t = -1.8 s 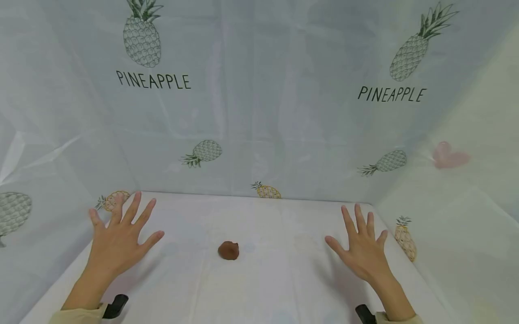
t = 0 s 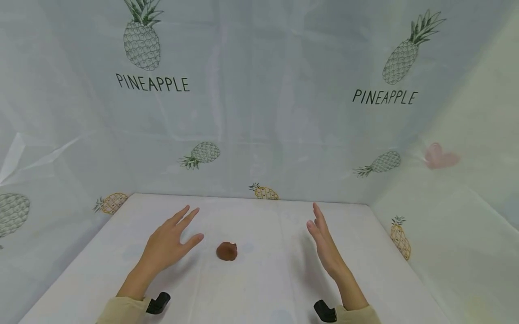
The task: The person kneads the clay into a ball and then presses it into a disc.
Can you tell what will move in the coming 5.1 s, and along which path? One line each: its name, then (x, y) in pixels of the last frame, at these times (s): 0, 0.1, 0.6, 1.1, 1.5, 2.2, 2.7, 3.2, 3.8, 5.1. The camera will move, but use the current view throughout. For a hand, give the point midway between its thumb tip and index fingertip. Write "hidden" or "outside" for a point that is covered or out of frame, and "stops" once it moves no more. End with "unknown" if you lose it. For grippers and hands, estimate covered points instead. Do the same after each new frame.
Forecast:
brown clay lump: (227, 251) (227, 251) (227, 251) (227, 251) (227, 251) (227, 250) (228, 250) (229, 243) (242, 237) (271, 244)
left hand: (198, 224) (201, 227) (214, 234) (227, 240) (231, 246) (232, 252) (231, 254) (231, 245) (244, 239) (274, 245)
right hand: (315, 215) (314, 215) (303, 219) (294, 223) (289, 225) stops

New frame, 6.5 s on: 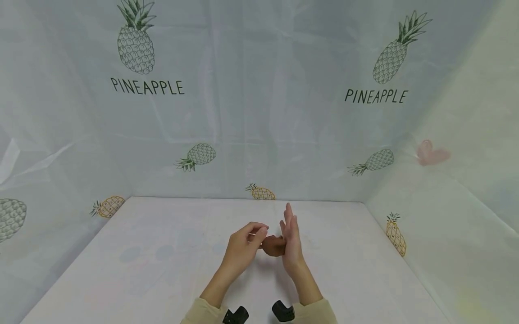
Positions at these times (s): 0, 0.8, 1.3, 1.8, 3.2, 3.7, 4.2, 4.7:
brown clay lump: (274, 246) (263, 250) (260, 250) (262, 246) (259, 242) (249, 242) (264, 241) (251, 243)
left hand: (269, 232) (254, 220) (246, 214) (244, 211) (240, 207) (223, 199) (244, 207) (224, 201)
right hand: (293, 212) (284, 214) (284, 216) (287, 205) (281, 201) (268, 208) (287, 201) (270, 208)

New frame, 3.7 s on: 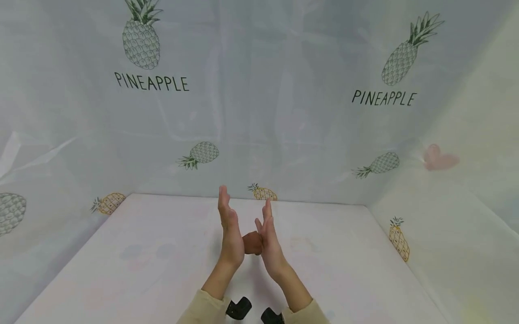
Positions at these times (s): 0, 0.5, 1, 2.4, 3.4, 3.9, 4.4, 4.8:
brown clay lump: (253, 243) (268, 242) (255, 244) (248, 247) (261, 252) (250, 250) (263, 251) (264, 251)
left hand: (227, 199) (248, 208) (228, 201) (221, 197) (240, 213) (228, 206) (245, 212) (244, 213)
right hand: (272, 209) (292, 203) (275, 209) (267, 212) (281, 206) (275, 209) (289, 204) (286, 204)

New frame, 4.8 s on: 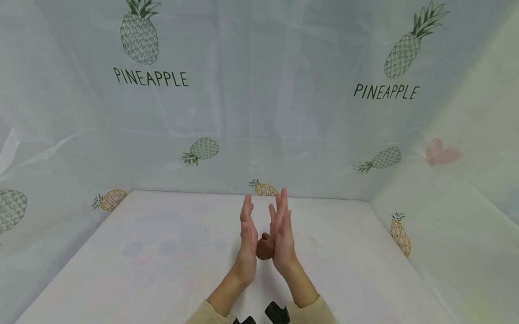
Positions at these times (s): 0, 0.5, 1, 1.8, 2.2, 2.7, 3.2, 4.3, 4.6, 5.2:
brown clay lump: (265, 247) (251, 249) (255, 247) (252, 248) (252, 244) (265, 248) (249, 247) (257, 248) (252, 249) (260, 248)
left hand: (245, 209) (229, 201) (233, 206) (233, 204) (231, 204) (248, 212) (226, 201) (234, 205) (228, 201) (244, 209)
right hand: (287, 200) (270, 207) (284, 203) (272, 208) (280, 204) (286, 202) (275, 206) (278, 205) (273, 207) (282, 202)

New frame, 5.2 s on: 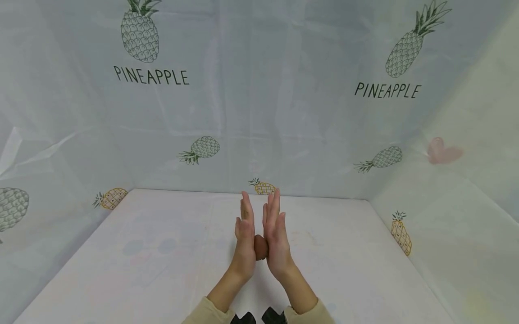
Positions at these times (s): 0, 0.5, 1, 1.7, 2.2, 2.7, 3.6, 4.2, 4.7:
brown clay lump: (260, 247) (258, 247) (249, 248) (264, 249) (266, 250) (254, 250) (269, 248) (258, 248) (250, 246)
left hand: (244, 208) (239, 205) (227, 199) (247, 208) (252, 212) (237, 204) (254, 215) (245, 211) (229, 200)
right hand: (282, 201) (275, 204) (265, 207) (283, 200) (284, 200) (269, 207) (295, 196) (275, 204) (267, 207)

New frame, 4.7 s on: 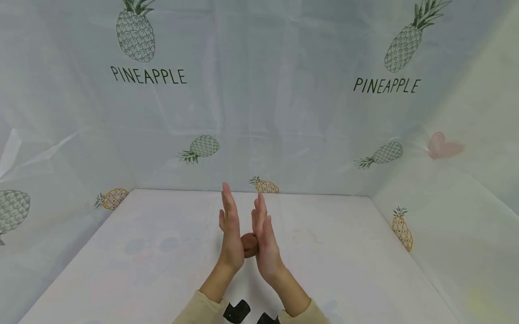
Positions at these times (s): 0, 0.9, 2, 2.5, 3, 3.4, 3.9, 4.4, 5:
brown clay lump: (250, 245) (267, 247) (250, 248) (245, 247) (252, 249) (261, 249) (262, 249) (249, 249) (255, 247)
left hand: (228, 199) (249, 211) (226, 199) (222, 197) (237, 202) (247, 206) (247, 207) (227, 198) (237, 203)
right hand: (266, 205) (287, 196) unknown

